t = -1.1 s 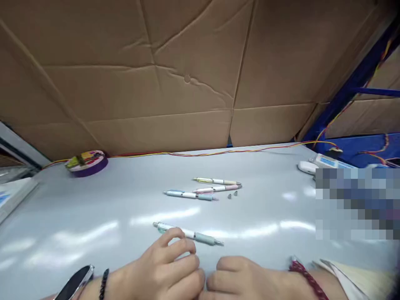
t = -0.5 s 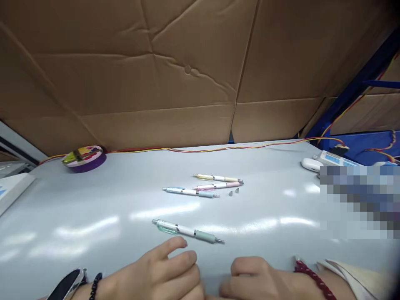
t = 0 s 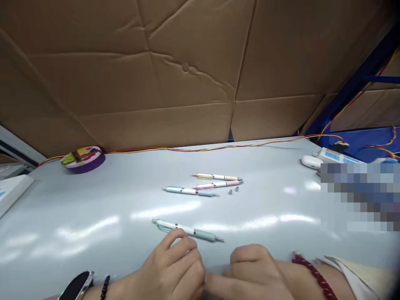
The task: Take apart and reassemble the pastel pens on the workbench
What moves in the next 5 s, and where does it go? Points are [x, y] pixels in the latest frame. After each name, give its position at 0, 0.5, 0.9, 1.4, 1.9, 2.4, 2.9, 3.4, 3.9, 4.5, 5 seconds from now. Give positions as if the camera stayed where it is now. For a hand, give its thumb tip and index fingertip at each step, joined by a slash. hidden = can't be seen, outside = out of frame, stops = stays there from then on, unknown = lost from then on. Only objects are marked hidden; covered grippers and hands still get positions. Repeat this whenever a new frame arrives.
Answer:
mint green pen: [188, 231] [188, 231] [194, 226] [186, 220] [195, 227] [195, 226] [198, 231] [199, 229] [198, 231] [203, 251] [202, 252]
small metal pen tip: [230, 193] [230, 193] [232, 190] [223, 216] [217, 223] [218, 220] [220, 227] [218, 225] [219, 227] [223, 236] [224, 236]
left hand: [194, 267]/[193, 291] [198, 266]/[196, 286] [192, 226]/[193, 227] [184, 223]/[191, 213] [188, 229]/[202, 226] [191, 229]/[203, 227] [195, 232]/[205, 229] [194, 230]/[205, 228] [200, 236]/[204, 239] [203, 241]/[210, 265] [205, 238]/[211, 262]
right hand: outside/[207, 293] [219, 286]/[209, 287] [230, 190]/[233, 193] [232, 215]/[225, 218] [227, 224]/[219, 227] [219, 222]/[223, 227] [217, 232]/[218, 228] [214, 229]/[226, 230] [220, 237]/[226, 232] [224, 250]/[227, 238] [223, 249]/[222, 235]

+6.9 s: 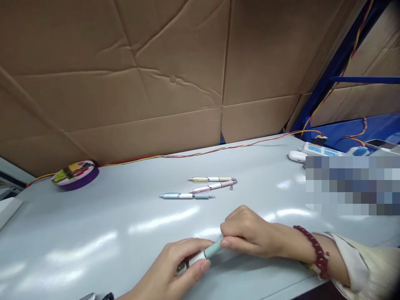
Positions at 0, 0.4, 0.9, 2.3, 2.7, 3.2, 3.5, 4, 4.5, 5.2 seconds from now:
mint green pen: [202, 256] [212, 178] [206, 184] stops
left hand: [209, 256]/[216, 251] [183, 229]/[192, 211] [196, 244]/[199, 250] [199, 256]/[194, 275] [202, 262]/[198, 279] [203, 263]/[199, 283] [202, 269]/[195, 291] [216, 280]/[192, 285] [200, 248]/[201, 250] [198, 248]/[203, 244]
right hand: [226, 239]/[242, 246] [233, 170]/[231, 175] [213, 245]/[218, 249] [216, 279]/[223, 281] [220, 286]/[223, 285] [218, 282]/[232, 284] [217, 297]/[214, 287] [219, 298]/[212, 288] [222, 262]/[216, 260] [224, 267]/[212, 261]

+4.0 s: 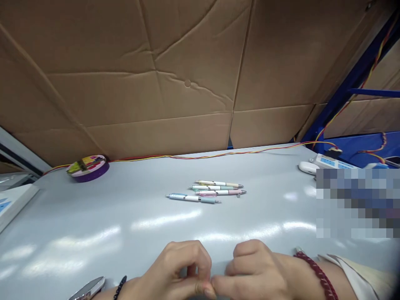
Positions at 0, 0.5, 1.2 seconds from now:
left hand: [223, 287]/[196, 289] [206, 253]/[206, 255] [204, 252]/[209, 249]
right hand: outside/[215, 296] [228, 270]/[221, 267] [229, 275]/[217, 268]

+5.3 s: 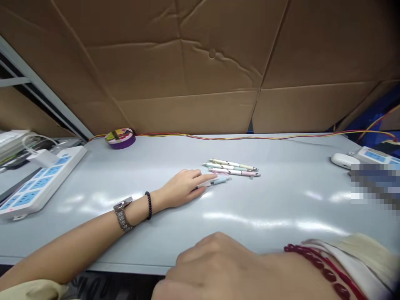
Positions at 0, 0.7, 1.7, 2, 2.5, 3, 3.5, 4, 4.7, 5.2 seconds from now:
light blue pen: [207, 183] [206, 179] [208, 179] [208, 180] [212, 184] [211, 189] [211, 190] [208, 191] [204, 190] [207, 199]
small metal pen tip: [251, 178] [249, 172] [238, 176] [233, 177] [233, 180] [232, 189] [230, 190] hidden hidden hidden
left hand: [206, 187]/[215, 178] [201, 180]/[208, 182] [201, 180]/[208, 181] [202, 181]/[209, 181] [204, 185]/[212, 183] [200, 188]/[211, 191] [198, 188]/[209, 191] [209, 193]/[209, 190] [209, 194]/[211, 191] [212, 202]/[210, 200]

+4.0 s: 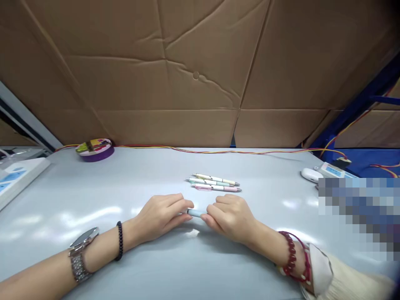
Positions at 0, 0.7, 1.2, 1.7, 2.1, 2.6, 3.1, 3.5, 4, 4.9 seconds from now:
light blue pen: [188, 212] [184, 211] [187, 221] [193, 223] [186, 214] [186, 218] [185, 221] [189, 226] stops
left hand: [189, 214]/[190, 210] [189, 215]/[191, 211] [192, 224]/[190, 222] [190, 224]/[192, 222] [190, 221]/[198, 218] [193, 228]/[192, 219] [193, 225]/[184, 221] [192, 226]/[181, 226] stops
right hand: [204, 212]/[218, 222] [196, 230]/[214, 232] [196, 231]/[214, 233] [197, 231]/[214, 232] [197, 230]/[214, 231] [198, 228]/[217, 231] [198, 229]/[216, 234] [204, 227]/[200, 229] [208, 226]/[203, 235] [204, 223]/[206, 228]

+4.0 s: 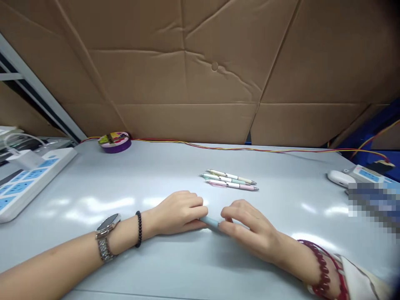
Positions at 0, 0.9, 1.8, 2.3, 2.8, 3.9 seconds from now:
light blue pen: [203, 219] [202, 219] [203, 219] [204, 214] [203, 211] [225, 183]
pale yellow pen: [231, 176] [231, 176] [231, 176] [231, 176] [231, 176] [229, 167]
small metal pen tip: hidden hidden [220, 226] [221, 217] [222, 216] hidden
left hand: [210, 221]/[196, 219] [210, 222]/[197, 219] [210, 223]/[198, 219] [208, 215]/[204, 213] [209, 215]/[204, 211] [203, 206]/[209, 181]
right hand: [228, 222]/[222, 230] [222, 219]/[225, 224] [226, 215]/[228, 226] [235, 211]/[228, 224] [224, 220]/[218, 218] [231, 193]/[229, 172]

